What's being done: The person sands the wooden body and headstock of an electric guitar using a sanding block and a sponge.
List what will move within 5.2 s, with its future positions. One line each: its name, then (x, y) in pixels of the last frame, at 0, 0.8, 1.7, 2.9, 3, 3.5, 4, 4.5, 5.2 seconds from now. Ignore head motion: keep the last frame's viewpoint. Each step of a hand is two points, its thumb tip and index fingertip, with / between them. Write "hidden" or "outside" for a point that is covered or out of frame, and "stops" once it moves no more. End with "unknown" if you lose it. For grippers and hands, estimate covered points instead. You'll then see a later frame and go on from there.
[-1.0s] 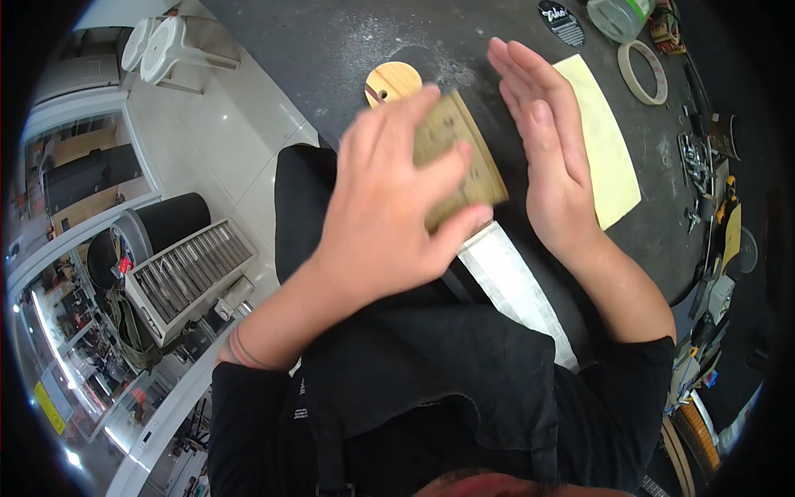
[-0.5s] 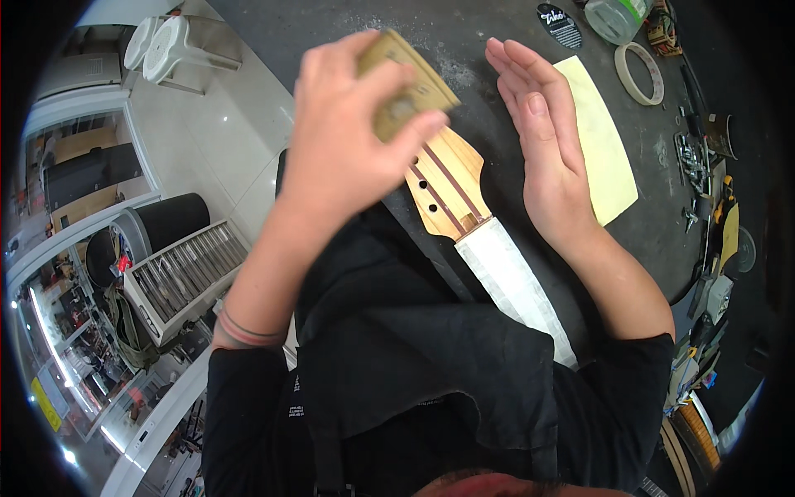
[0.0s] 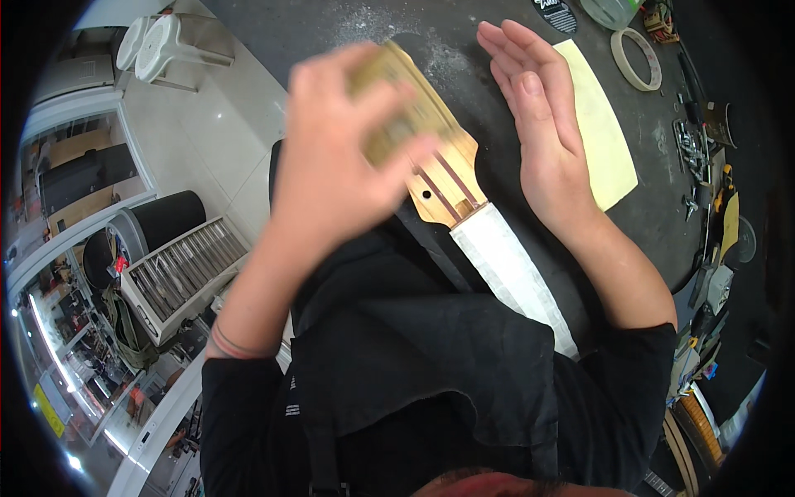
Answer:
olive-brown sanding block with dark sandpaper: (397, 106) (420, 152) (400, 157) (402, 179) (368, 115) (202, 119) (208, 160) (211, 156) (419, 147)
left hand: (421, 143)/(403, 93) (439, 203)/(440, 146) (424, 209)/(424, 149) (392, 208)/(420, 145) (378, 169)/(394, 104) (193, 164)/(178, 64) (169, 175)/(180, 176) (173, 176)/(205, 119) (433, 207)/(437, 138)

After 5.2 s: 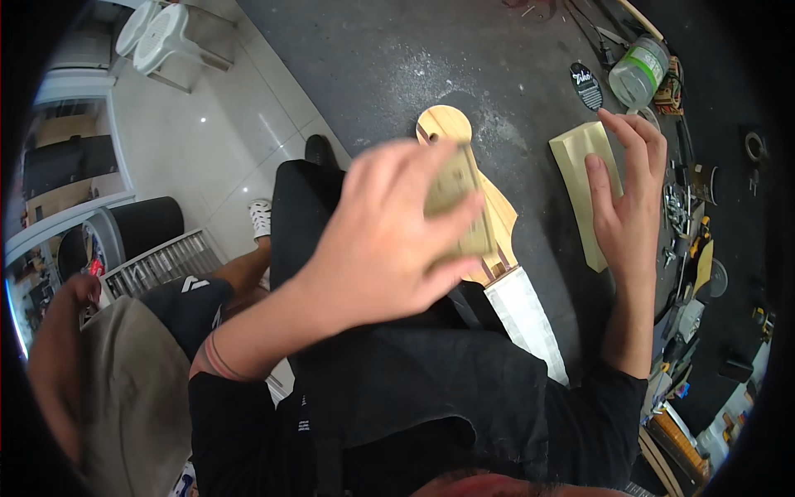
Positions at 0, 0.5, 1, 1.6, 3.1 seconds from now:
olive-brown sanding block with dark sandpaper: (456, 205) (438, 155) (467, 152) (453, 155) (443, 180)
left hand: (461, 260)/(477, 201) (453, 220)/(465, 155) (490, 200)/(484, 146) (467, 193)/(473, 136) (459, 209)/(457, 157)
right hand: (595, 155)/(604, 114) (576, 166)/(602, 108) (585, 164)/(607, 115) (572, 176)/(604, 121) (573, 172)/(600, 123)

